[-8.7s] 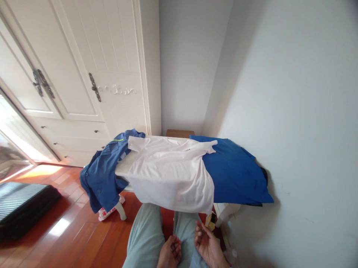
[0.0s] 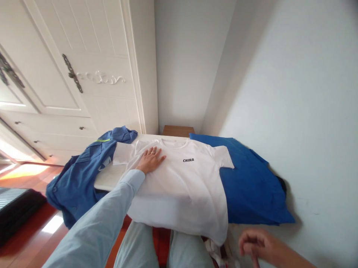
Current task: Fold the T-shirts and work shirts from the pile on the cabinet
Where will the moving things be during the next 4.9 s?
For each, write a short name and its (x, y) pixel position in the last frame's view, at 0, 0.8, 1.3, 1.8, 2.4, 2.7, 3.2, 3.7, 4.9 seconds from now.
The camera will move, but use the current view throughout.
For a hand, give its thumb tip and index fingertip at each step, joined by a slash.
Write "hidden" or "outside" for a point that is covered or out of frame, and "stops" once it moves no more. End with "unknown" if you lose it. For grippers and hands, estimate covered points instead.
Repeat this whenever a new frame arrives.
right hand: (243, 231)/(238, 236) (221, 147)/(221, 149) (228, 147)/(229, 148) (231, 149)/(233, 149) (225, 153)/(230, 152) (207, 152)/(211, 137) (202, 168)/(200, 162) (200, 147)/(197, 140) (200, 160)/(196, 153)

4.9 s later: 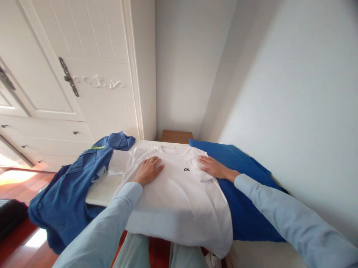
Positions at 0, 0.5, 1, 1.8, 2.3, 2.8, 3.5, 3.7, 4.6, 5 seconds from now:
white T-shirt: (176, 192) (173, 193) (173, 193) (173, 193) (173, 193) (162, 196) (157, 196) (160, 196) (162, 193) (163, 190)
left hand: (163, 165)/(161, 161) (163, 166)/(161, 162) (163, 165)/(161, 161) (159, 167)/(153, 160) (142, 163)/(136, 162) (112, 163)/(114, 163) (136, 154)/(137, 146) (146, 156)/(146, 149) (130, 184)/(129, 173) (132, 182)/(126, 172)
right hand: (201, 169)/(197, 161) (192, 172)/(188, 162) (189, 164)/(187, 157) (174, 155)/(176, 153) (175, 156)/(176, 153) (170, 166)/(171, 159) (169, 172)/(168, 165) (169, 172)/(168, 165) (137, 165)/(135, 158) (139, 164)/(139, 157)

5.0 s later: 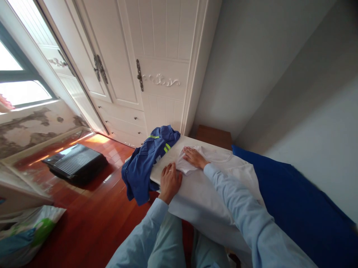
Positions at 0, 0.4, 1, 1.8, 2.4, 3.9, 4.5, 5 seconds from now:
white T-shirt: (206, 189) (210, 190) (210, 190) (210, 190) (210, 190) (208, 186) (208, 198) (208, 198)
left hand: (180, 172)/(176, 163) (180, 172)/(182, 170) (177, 172)/(179, 166) (200, 165)/(198, 155) (198, 157)/(193, 149) (172, 203)/(169, 198) (164, 225)/(162, 226) (161, 229)/(158, 230)
right hand: (183, 157)/(182, 150) (185, 159)/(184, 150) (190, 192)/(185, 184) (256, 243)/(246, 228) (212, 162)/(215, 156) (249, 261)/(248, 255) outside outside

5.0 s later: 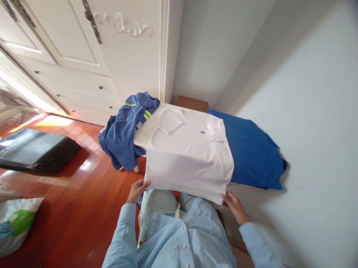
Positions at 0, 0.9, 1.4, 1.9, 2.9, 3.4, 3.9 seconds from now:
white T-shirt: (189, 153) (193, 157) (211, 122) (194, 128) (196, 124) stops
left hand: (151, 182)/(149, 184) (139, 167)/(140, 166) (154, 103)/(154, 96) unknown
right hand: (221, 194)/(221, 196) (250, 190)/(244, 187) (268, 136)/(263, 134) (221, 119)/(222, 116) (217, 140)/(215, 133) (215, 166)/(208, 170) (215, 177)/(206, 179)

